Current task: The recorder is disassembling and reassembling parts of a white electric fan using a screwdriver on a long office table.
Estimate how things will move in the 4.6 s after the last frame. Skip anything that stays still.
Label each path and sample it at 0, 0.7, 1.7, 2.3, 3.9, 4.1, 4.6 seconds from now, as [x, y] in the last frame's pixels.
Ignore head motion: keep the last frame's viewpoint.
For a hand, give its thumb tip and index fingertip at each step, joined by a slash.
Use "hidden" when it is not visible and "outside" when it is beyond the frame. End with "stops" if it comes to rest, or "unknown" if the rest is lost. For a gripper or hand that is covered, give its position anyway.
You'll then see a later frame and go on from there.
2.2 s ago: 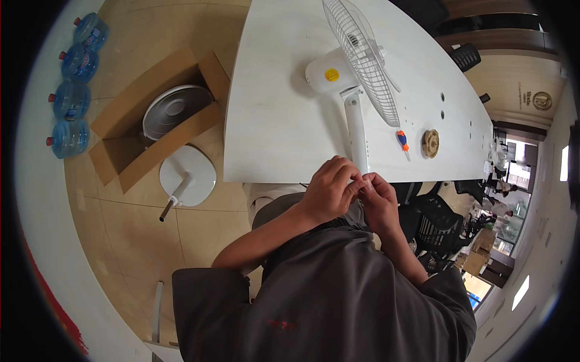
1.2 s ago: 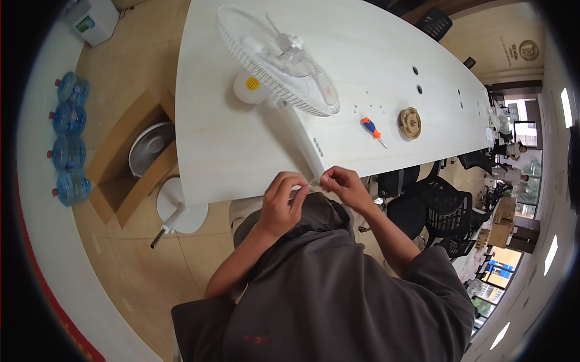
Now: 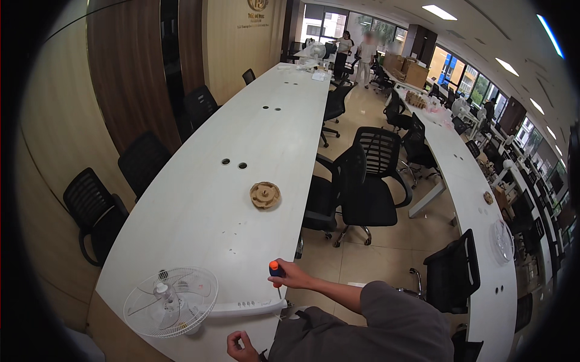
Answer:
orange and blue screwdriver: [276, 274] [272, 306] [271, 290] [271, 288] [275, 302] [266, 308] [262, 303]
small metal screw: hidden [250, 333] [243, 317] [241, 315] [227, 303] [221, 310] [226, 303]
left hand: [243, 333]/[241, 334] [247, 324]/[245, 324] [240, 317]/[239, 318] [240, 315]/[238, 317] [226, 302]/[228, 303] [221, 309]/[223, 308] [235, 304]/[227, 300]
right hand: [269, 280]/[272, 270] [276, 298]/[276, 281] [276, 284]/[281, 269] [277, 283]/[280, 268] [285, 304]/[283, 299] [279, 308]/[276, 305] [286, 296]/[283, 296]

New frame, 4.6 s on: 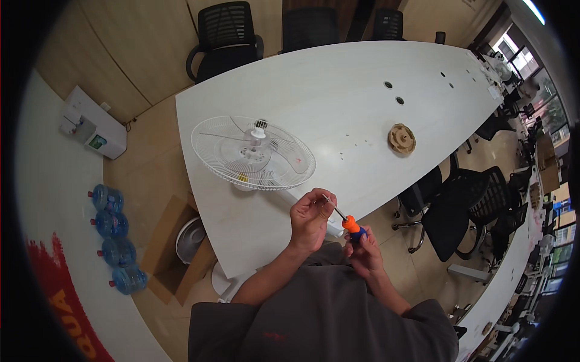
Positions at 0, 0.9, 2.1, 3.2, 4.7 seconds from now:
orange and blue screwdriver: [350, 224] [342, 221] [283, 203] [390, 220] [371, 187]
small metal screw: [325, 197] [316, 191] [268, 185] hidden hidden
left hand: [332, 206]/[329, 196] [308, 215]/[302, 205] [255, 227]/[256, 225] [342, 202]/[340, 206] [263, 238]/[262, 237]
right hand: [366, 235]/[360, 232] [366, 226]/[350, 230] [299, 211]/[307, 202] [396, 228]/[402, 227] [365, 196]/[376, 190]

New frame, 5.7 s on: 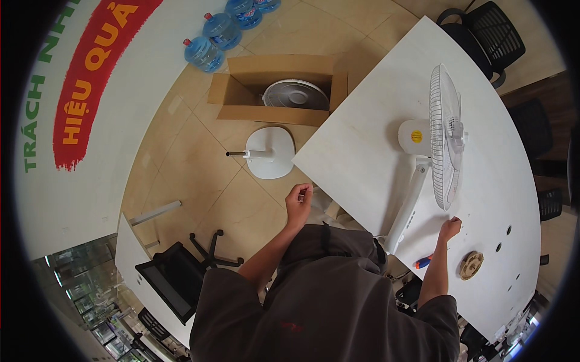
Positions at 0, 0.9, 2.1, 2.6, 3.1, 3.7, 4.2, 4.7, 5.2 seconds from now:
left hand: [311, 188]/[310, 187] [392, 218]/[393, 216] [396, 192]/[398, 184] [414, 190]/[411, 179] [414, 189]/[412, 178] [428, 187]/[426, 180] [434, 185]/[429, 179] [432, 192]/[427, 183] [432, 192]/[424, 183]
right hand: [453, 219]/[454, 219] [394, 221]/[389, 221] [402, 217]/[398, 217] [397, 231]/[394, 231] [421, 230]/[418, 227] [446, 198]/[447, 196] [456, 194]/[456, 193] [448, 209]/[450, 208] [440, 213]/[441, 214]

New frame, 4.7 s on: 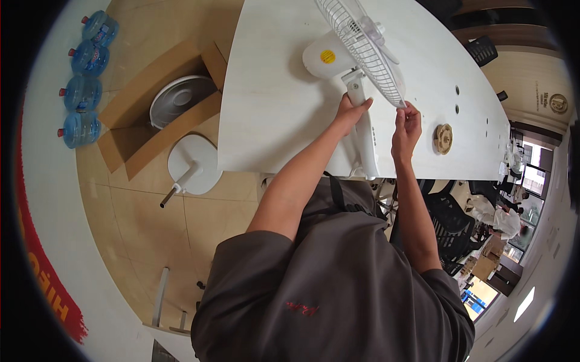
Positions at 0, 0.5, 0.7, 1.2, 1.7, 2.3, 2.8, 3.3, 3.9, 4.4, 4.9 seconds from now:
orange and blue screwdriver: [408, 158] [408, 158] [408, 158] [408, 158] [408, 158] [408, 158] [408, 158] [408, 158] [409, 160] [385, 129] [378, 102]
white electric fan: [352, 58] [353, 59] [354, 59] [358, 60] [361, 64] [364, 67] [365, 68] [361, 65] [376, 66] [371, 63] [364, 56]
left hand: [372, 101]/[360, 94] [372, 101]/[357, 96] [372, 101]/[360, 96] [369, 100]/[365, 95] [365, 109]/[362, 97] [369, 111]/[361, 100] [370, 112]/[362, 102] [370, 106]/[353, 96] [380, 74]/[383, 29] [383, 66]/[381, 28] [382, 73]/[380, 35]
right hand: [401, 110]/[402, 108] [394, 118]/[396, 117] [373, 113]/[373, 114] [366, 91]/[364, 94] [366, 84]/[364, 87] [368, 84]/[368, 88] [370, 103]/[371, 104] [409, 181]/[419, 180] [406, 175]/[411, 175] [389, 151]/[402, 138] [380, 121]/[391, 109]

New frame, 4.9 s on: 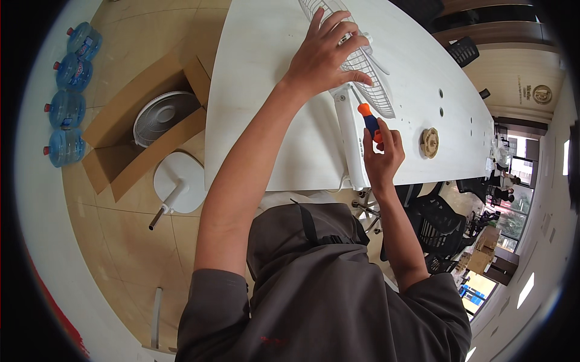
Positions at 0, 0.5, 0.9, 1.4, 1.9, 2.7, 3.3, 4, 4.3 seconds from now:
orange and blue screwdriver: [367, 115] [366, 110] [364, 107] [362, 105] [365, 107] [367, 107] [363, 108] stops
left hand: [370, 84]/[367, 45] [371, 86]/[368, 46] [372, 88]/[368, 49] [373, 90]/[370, 52] [372, 88]/[368, 50] [372, 84]/[364, 48] [371, 86]/[364, 50] [361, 110]/[374, 118] [363, 104]/[376, 116]
right hand: [368, 132]/[378, 120] [369, 128]/[378, 115] [364, 123]/[376, 110] [359, 117]/[372, 110] [362, 116]/[376, 121] [361, 115]/[372, 124] [353, 123]/[369, 127] [372, 108]/[364, 136] [365, 134]/[376, 126]

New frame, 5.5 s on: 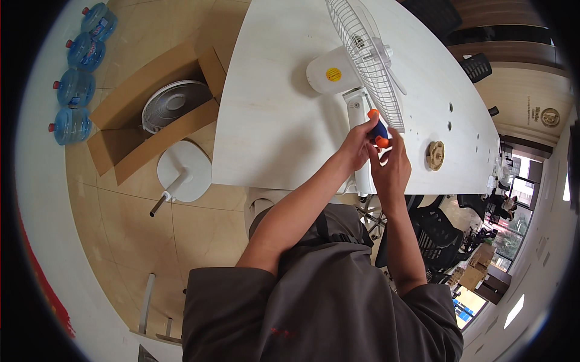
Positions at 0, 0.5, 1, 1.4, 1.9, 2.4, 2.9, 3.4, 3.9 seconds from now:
right hand: [373, 141]/[387, 134] [370, 142]/[384, 148] [370, 140]/[378, 153] [370, 143]/[383, 139] [371, 143]/[386, 132] [369, 143]/[384, 136] [366, 143]/[382, 135] [372, 139]/[385, 135] [372, 139]/[389, 136]

